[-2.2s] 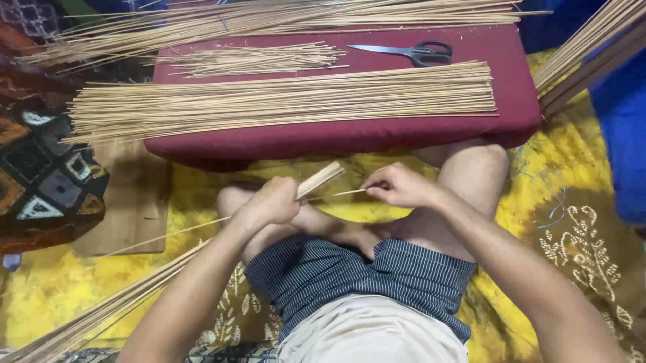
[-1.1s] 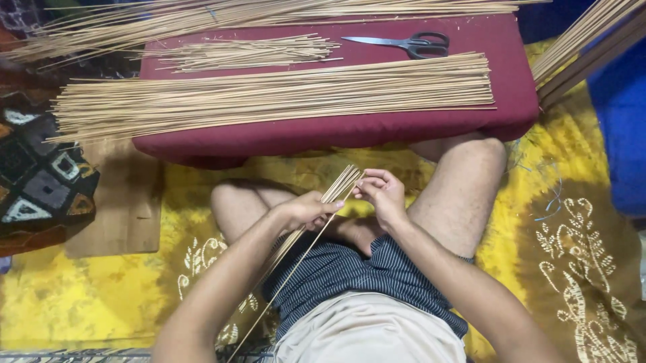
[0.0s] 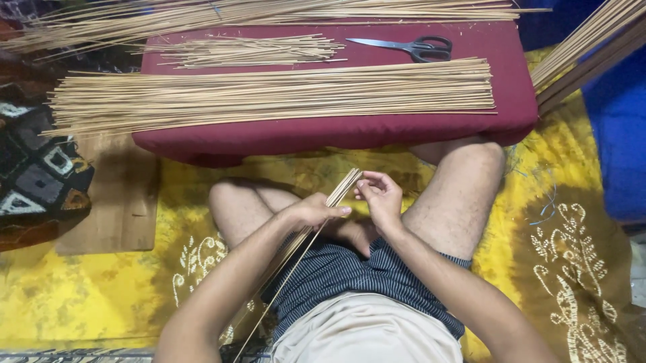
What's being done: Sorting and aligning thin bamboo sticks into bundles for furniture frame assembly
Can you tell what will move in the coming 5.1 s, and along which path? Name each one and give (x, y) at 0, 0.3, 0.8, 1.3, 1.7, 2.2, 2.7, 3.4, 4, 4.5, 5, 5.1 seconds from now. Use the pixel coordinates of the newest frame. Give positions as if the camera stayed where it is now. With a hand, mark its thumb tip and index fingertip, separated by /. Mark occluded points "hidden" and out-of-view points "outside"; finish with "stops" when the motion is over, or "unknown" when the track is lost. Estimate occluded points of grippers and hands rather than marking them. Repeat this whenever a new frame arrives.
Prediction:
bundle of long thin bamboo sticks: (286, 254) (286, 256) (192, 278) (193, 281) (194, 248) (192, 277) (197, 259) (195, 260) (179, 269) stops
left hand: (350, 211)/(333, 218) (348, 205)/(333, 218) (359, 230)/(336, 227) (347, 224)/(337, 222) (348, 217)/(338, 218) (352, 222)/(345, 223) (349, 212)/(341, 209) (339, 225)/(335, 218) (301, 219)/(301, 216) (304, 220)/(306, 218) stops
right hand: (360, 183)/(365, 173) (360, 185)/(363, 173) (369, 214)/(372, 210) (368, 191)/(374, 187) (369, 216)/(379, 207) (374, 191)/(372, 183) (373, 198)/(378, 191) (394, 137)/(358, 165) (372, 138)/(372, 133) (379, 114)/(379, 110) stops

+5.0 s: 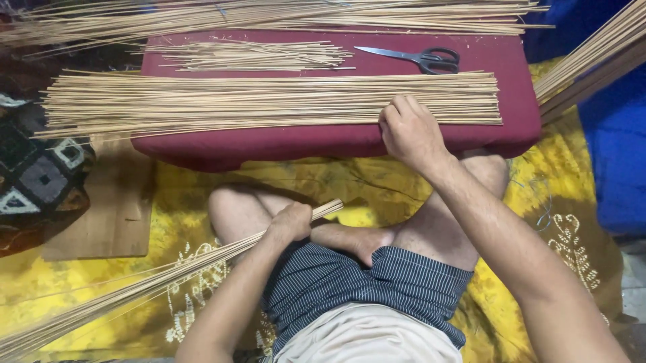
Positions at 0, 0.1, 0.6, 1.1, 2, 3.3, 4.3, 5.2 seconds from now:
bundle of long thin bamboo sticks: (177, 273) (176, 273) (174, 273) (172, 277) (151, 273) (285, 268) (195, 291) (193, 259)
single thin bamboo stick: hidden (278, 127) (287, 126) (260, 166) (296, 264) (289, 279) hidden hidden
left hand: (305, 229)/(306, 226) (305, 229)/(307, 226) (305, 228)/(305, 226) (311, 233)/(307, 226) (309, 213)/(295, 222) (352, 222)/(336, 226) (371, 246)/(352, 242) (353, 228)/(344, 215)
right hand: (385, 126)/(389, 122) (385, 126)/(389, 122) (400, 122)/(402, 120) (378, 169)/(379, 169) (388, 198)/(384, 200) (348, 205)/(366, 179) (398, 156)/(352, 175) (372, 214)/(380, 213)

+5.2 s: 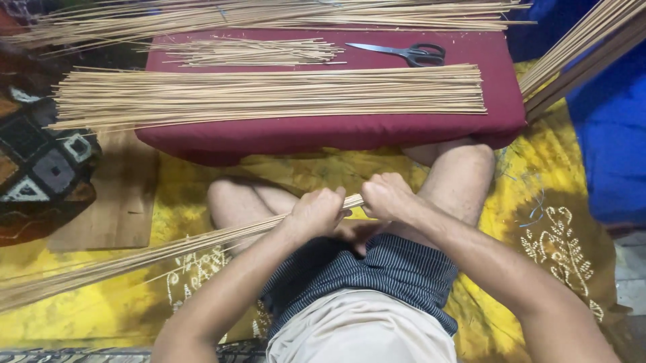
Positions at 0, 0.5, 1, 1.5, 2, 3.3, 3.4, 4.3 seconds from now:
left hand: (347, 216)/(338, 203) (341, 210)/(341, 217) (354, 213)/(342, 209) (346, 201)/(348, 205) (359, 215)/(345, 218) (342, 211)/(339, 216) (340, 205)/(339, 206) (339, 208)/(339, 206)
right hand: (366, 203)/(374, 203) (370, 213)/(379, 204) (371, 195)/(375, 189) (364, 213)/(375, 207) (369, 185)/(372, 187) (364, 210)/(371, 199) stops

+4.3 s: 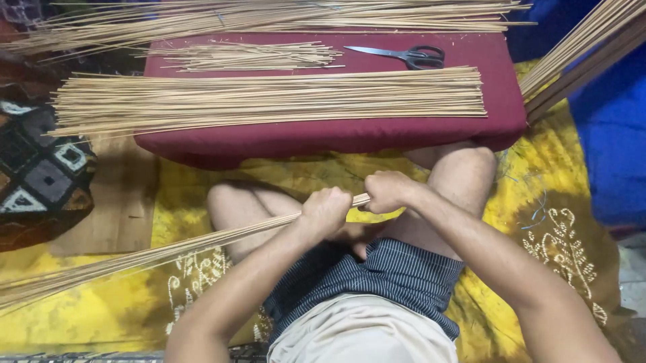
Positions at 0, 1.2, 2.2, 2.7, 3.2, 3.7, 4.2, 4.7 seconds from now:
left hand: (339, 211)/(339, 209) (353, 214)/(340, 216) (349, 221)/(337, 232) (339, 211)/(338, 212) (342, 218)/(335, 221) (332, 216)/(331, 219) (326, 220)/(323, 221) (334, 221)/(333, 218)
right hand: (365, 211)/(374, 204) (366, 203)/(375, 200) (361, 201)/(370, 199) (361, 212)/(370, 207) (363, 204)/(369, 202) (381, 150)/(348, 171) (408, 132)/(368, 152) (358, 236)/(372, 216)

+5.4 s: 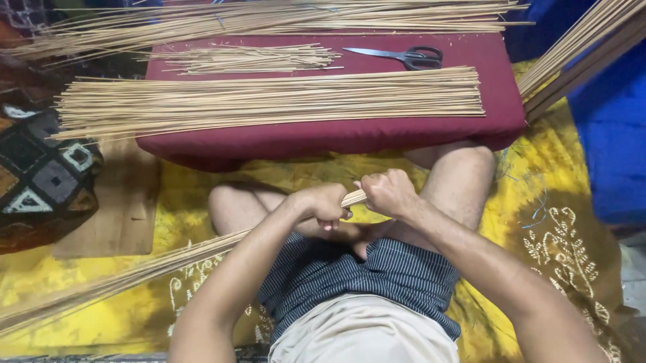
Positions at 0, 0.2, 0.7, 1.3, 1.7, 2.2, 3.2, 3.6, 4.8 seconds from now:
left hand: (348, 218)/(340, 227) (337, 215)/(334, 216) (345, 216)/(335, 213) (334, 215)/(336, 217) (349, 214)/(335, 209) (333, 216)/(332, 219) (329, 221)/(329, 220) (336, 225)/(329, 221) (305, 218)/(299, 219)
right hand: (370, 195)/(372, 191) (366, 204)/(369, 194) (362, 205)/(371, 203) (364, 209)/(370, 200) (365, 201)/(375, 200) (361, 215)/(370, 202) (362, 194)/(357, 185) (393, 140)/(362, 162) (397, 84)/(394, 82)

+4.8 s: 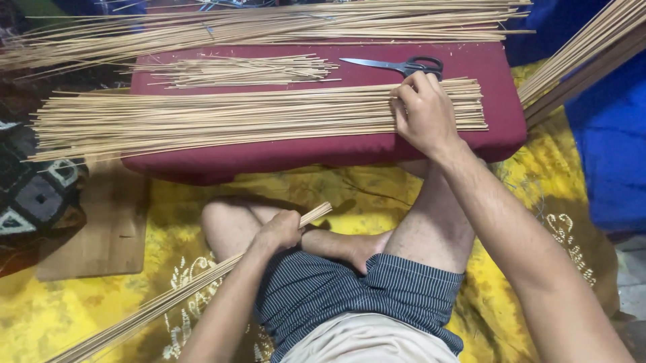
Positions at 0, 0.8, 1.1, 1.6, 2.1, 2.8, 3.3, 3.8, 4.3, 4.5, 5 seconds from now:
bundle of long thin bamboo sticks: (187, 289) (187, 290) (186, 290) (185, 293) (173, 297) (170, 291) (156, 315) (213, 275) (269, 260) (273, 265) (276, 270)
single thin bamboo stick: hidden hidden hidden (279, 110) (299, 123) (291, 214) (215, 258) (260, 247) (284, 273) (282, 280) (281, 294)
left hand: (303, 234)/(296, 234) (304, 231)/(296, 234) (304, 232)/(296, 235) (304, 232)/(297, 237) (299, 237)/(296, 235) (309, 224)/(307, 222) (317, 225)/(312, 239) (299, 224)/(293, 238) (335, 216)/(329, 225) (342, 215)/(336, 222) (344, 222)/(334, 226)
right hand: (398, 100)/(395, 98) (392, 108)/(392, 107) (391, 112)/(393, 107) (398, 112)/(400, 106) (424, 132)/(421, 124) (377, 190)/(372, 188) (348, 218)/(342, 217) (384, 181)/(382, 169) (351, 196)/(355, 176) (351, 198)/(358, 178) (347, 203)/(356, 181)

